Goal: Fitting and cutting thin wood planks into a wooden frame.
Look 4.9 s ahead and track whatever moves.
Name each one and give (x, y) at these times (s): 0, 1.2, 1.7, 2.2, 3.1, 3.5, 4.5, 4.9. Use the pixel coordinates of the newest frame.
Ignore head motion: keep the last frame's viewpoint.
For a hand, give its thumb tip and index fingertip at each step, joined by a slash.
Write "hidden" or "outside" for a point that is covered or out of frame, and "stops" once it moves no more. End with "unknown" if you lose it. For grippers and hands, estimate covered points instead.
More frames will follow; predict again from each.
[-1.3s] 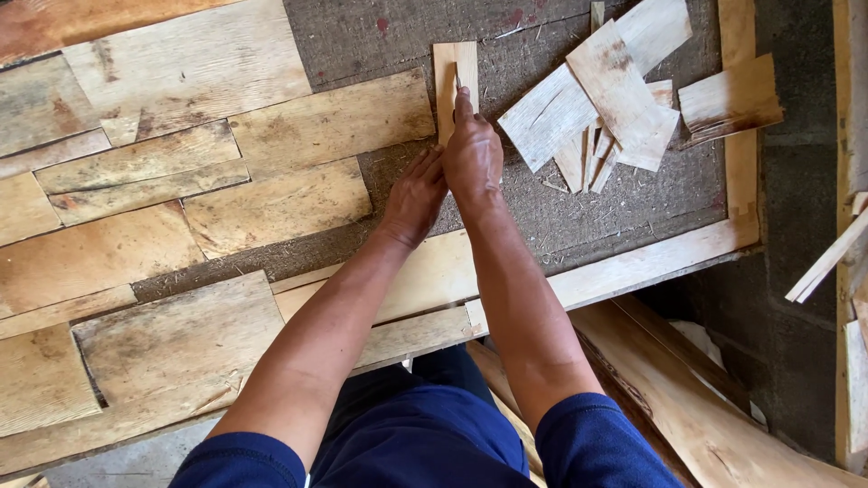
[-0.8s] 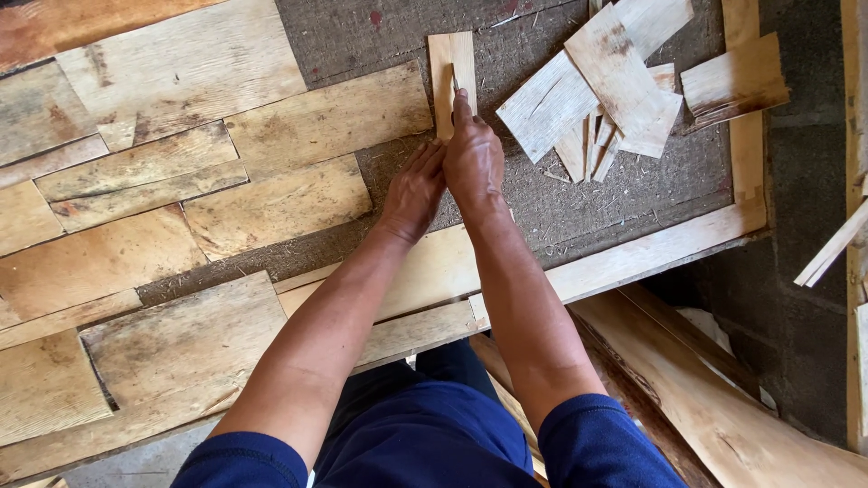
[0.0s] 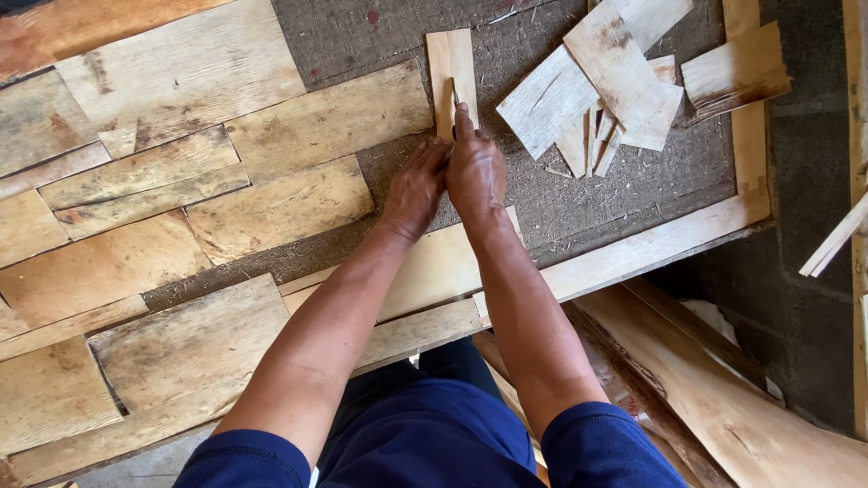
small utility knife: (456, 99) (460, 116) (460, 123) (460, 127) (466, 119) (465, 117) (465, 126) (464, 128)
left hand: (441, 169)/(456, 151) (447, 160)/(455, 150) (445, 160)/(452, 156) (445, 158)/(453, 157) (454, 154)/(458, 150) (457, 155)/(458, 146) (441, 153)/(450, 148) (442, 153)/(448, 151)
right hand: (466, 144)/(469, 104) (458, 156)/(468, 121) (461, 160)/(467, 123) (475, 171)/(470, 127) (471, 150)/(474, 119) (470, 147)/(473, 115) (459, 160)/(471, 125) (464, 165)/(472, 128)

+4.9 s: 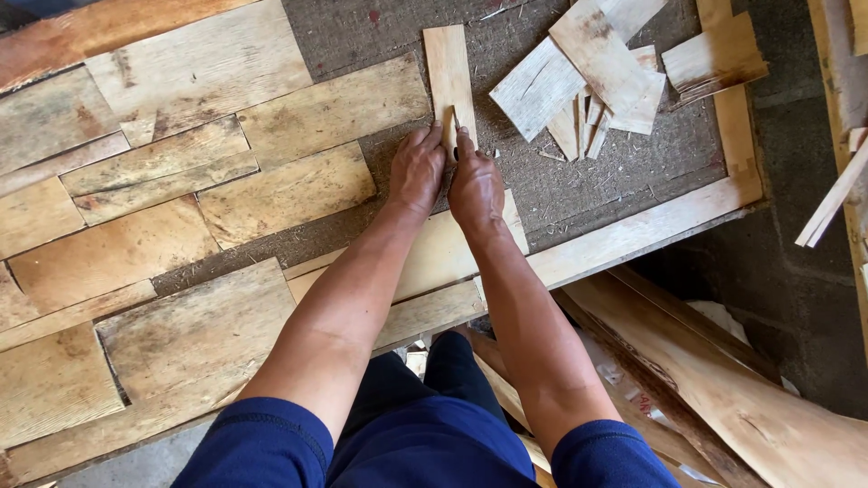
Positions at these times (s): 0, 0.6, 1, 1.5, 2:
small utility knife: (457, 127) (459, 144) (459, 146) (460, 154) (463, 162)
right hand: (458, 163)/(464, 128) (470, 179)/(468, 145) (477, 182)/(468, 147) (478, 190)/(470, 158) (475, 199)/(471, 164)

